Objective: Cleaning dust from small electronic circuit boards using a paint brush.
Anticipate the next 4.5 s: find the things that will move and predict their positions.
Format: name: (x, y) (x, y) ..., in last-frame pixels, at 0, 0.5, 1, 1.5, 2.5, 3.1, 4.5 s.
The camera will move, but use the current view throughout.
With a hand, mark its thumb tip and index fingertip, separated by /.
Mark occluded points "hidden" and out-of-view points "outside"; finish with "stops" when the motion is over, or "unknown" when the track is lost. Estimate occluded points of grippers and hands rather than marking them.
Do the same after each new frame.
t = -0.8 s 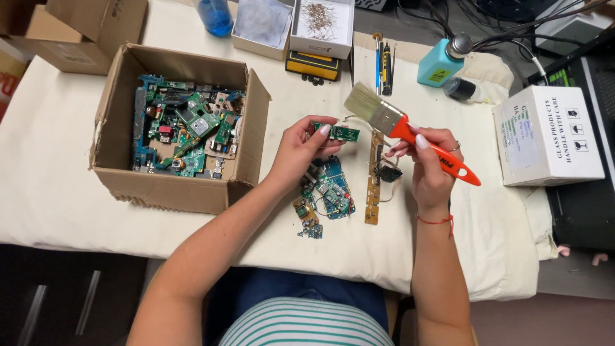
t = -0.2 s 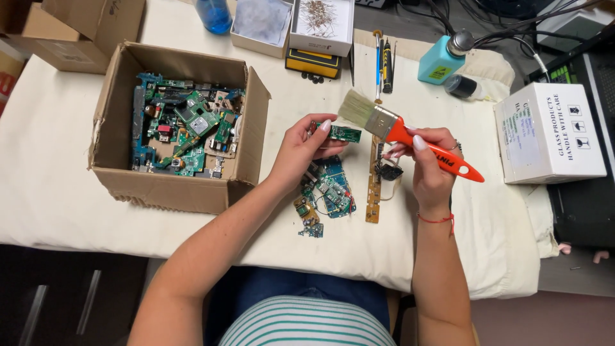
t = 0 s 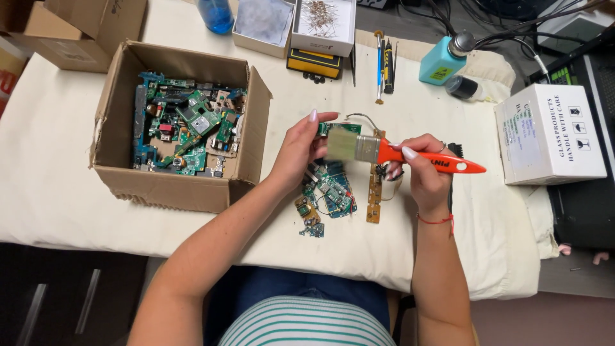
orange-handled paint brush: (400, 155) (398, 155) (399, 134) (393, 137) (400, 141) (386, 152) (414, 136)
small green circuit board: (339, 128) (345, 132) (344, 132) (344, 132) (332, 116) (337, 106) (293, 115)
left hand: (314, 114)/(336, 115) (317, 120)/(334, 119) (321, 116)/(338, 116) (320, 115)/(339, 115) (324, 119)/(328, 104) (323, 118)/(324, 99) (290, 130)/(290, 104)
right hand: (407, 153)/(396, 152) (405, 152)/(394, 151) (411, 139)/(402, 134) (402, 142)/(393, 136) (406, 145)/(400, 140) (391, 155)/(381, 149) (430, 140)/(423, 137)

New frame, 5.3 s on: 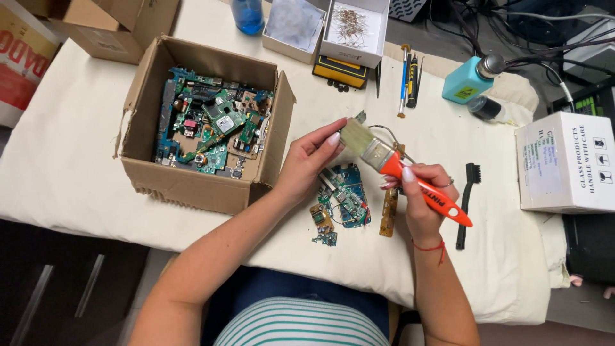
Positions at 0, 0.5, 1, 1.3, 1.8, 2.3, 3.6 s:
orange-handled paint brush: (402, 171) (421, 160) (412, 168) (397, 182) (425, 157) (406, 170) (417, 166)
small green circuit board: (355, 122) (346, 139) (357, 124) (350, 124) (350, 128) (352, 125) (353, 134)
left hand: (337, 136)/(344, 117) (337, 140)/(345, 122) (344, 148)/(344, 122) (334, 140)/(341, 122) (332, 136)/(339, 120) (330, 138)/(338, 123) (345, 150)/(345, 121)
right hand: (406, 172)/(407, 174) (434, 155)/(429, 161) (422, 162)/(417, 167) (402, 177)/(398, 181) (431, 158)/(429, 159) (415, 167)/(408, 170) (420, 165)/(420, 166)

